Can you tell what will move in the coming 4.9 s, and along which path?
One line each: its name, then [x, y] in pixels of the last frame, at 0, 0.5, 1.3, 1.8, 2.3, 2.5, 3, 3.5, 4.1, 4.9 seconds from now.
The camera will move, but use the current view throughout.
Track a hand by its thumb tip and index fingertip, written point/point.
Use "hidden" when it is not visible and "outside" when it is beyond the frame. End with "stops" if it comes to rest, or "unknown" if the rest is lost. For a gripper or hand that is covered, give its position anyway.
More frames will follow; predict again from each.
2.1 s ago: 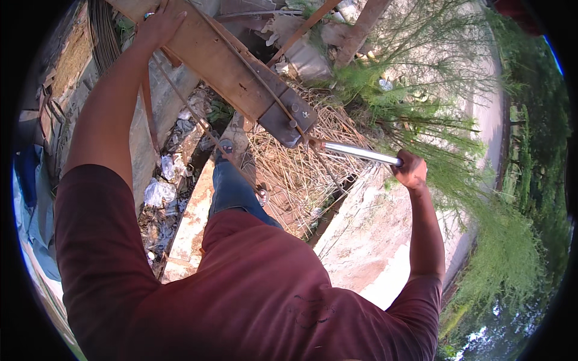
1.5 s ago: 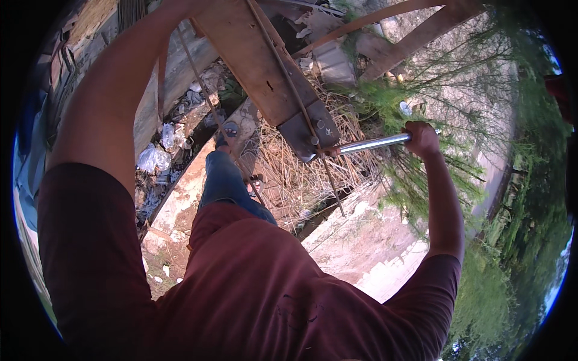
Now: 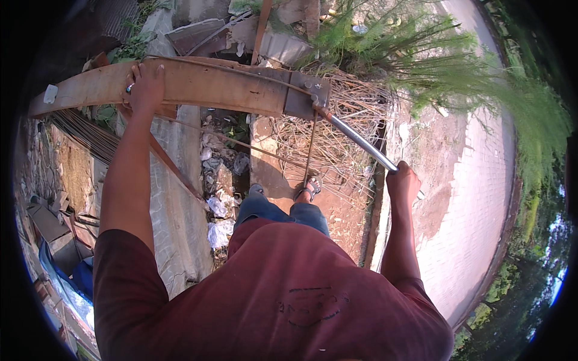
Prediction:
steel rebar bending wrench: [361, 143] [348, 142] [350, 151] [341, 154] [350, 147] [334, 126] [322, 113] [450, 73] [373, 65] [368, 83]
left hand: [161, 68]/[140, 64] [159, 67]/[139, 64] [153, 81]/[140, 68] [152, 81]/[139, 68] [155, 79]/[142, 66] [141, 80]/[138, 69] [127, 109]/[129, 87] [92, 58]/[94, 59] [143, 59]/[136, 65] [143, 67]/[136, 71]
right hand: [396, 171]/[397, 172] [378, 171]/[387, 173] [381, 181]/[391, 188] [362, 192]/[373, 206] [370, 179]/[380, 185] [338, 175]/[343, 175] [319, 176]/[325, 176] [393, 116]/[392, 117] [347, 98]/[350, 105] [346, 107]/[350, 117]

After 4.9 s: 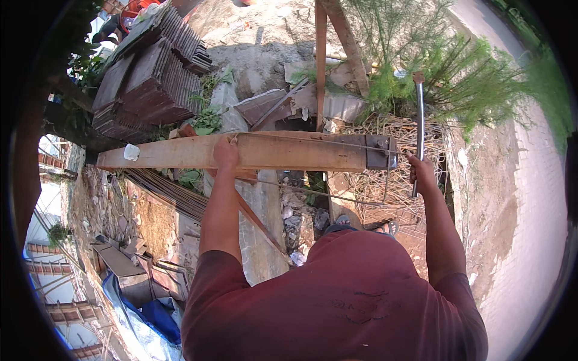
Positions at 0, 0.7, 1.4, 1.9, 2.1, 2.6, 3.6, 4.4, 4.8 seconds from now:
steel rebar bending wrench: [421, 129] [425, 159] [434, 149] [410, 122] [417, 133] [415, 135] [428, 178] [445, 158] [419, 132]
bent rusty rebar stirrup: [316, 141] [312, 141] [325, 153] [323, 156] [327, 157] [317, 155] [311, 134] [371, 86] [350, 135]
left hand: [234, 140]/[228, 143] [229, 148]/[223, 152] [218, 150]/[212, 159] [222, 151]/[214, 160] [221, 153]/[213, 162] [217, 151]/[209, 160] [228, 140]/[221, 147] [329, 132]/[325, 128] [315, 165]/[318, 173]
right hand: [409, 153]/[414, 161] [434, 194]/[441, 199] [459, 142]/[463, 139] [415, 92]/[412, 90] [421, 103]/[425, 100] [435, 102]/[432, 102] [452, 204]/[456, 207] [435, 201]/[439, 212] [426, 179]/[432, 187]

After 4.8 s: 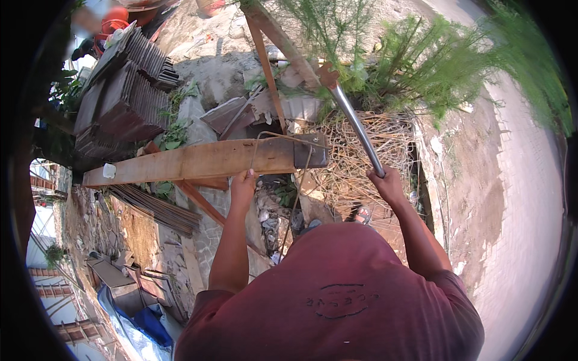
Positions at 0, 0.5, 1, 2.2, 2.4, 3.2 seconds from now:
steel rebar bending wrench: [355, 125] [284, 118] [291, 115] [365, 178] [370, 172] [352, 121]
bent rusty rebar stirrup: [284, 136] [280, 151] [276, 151] [284, 151] stops
left hand: [252, 169]/[257, 177] [257, 186]/[260, 195] [254, 184]/[253, 192] [259, 184]/[260, 193] [258, 184]/[259, 193] [262, 185]/[265, 194]
right hand: [367, 173]/[376, 180] [328, 151]/[331, 150] [327, 155]/[338, 159] [400, 190]/[411, 197] [401, 186]/[411, 195] [369, 93]/[367, 90]

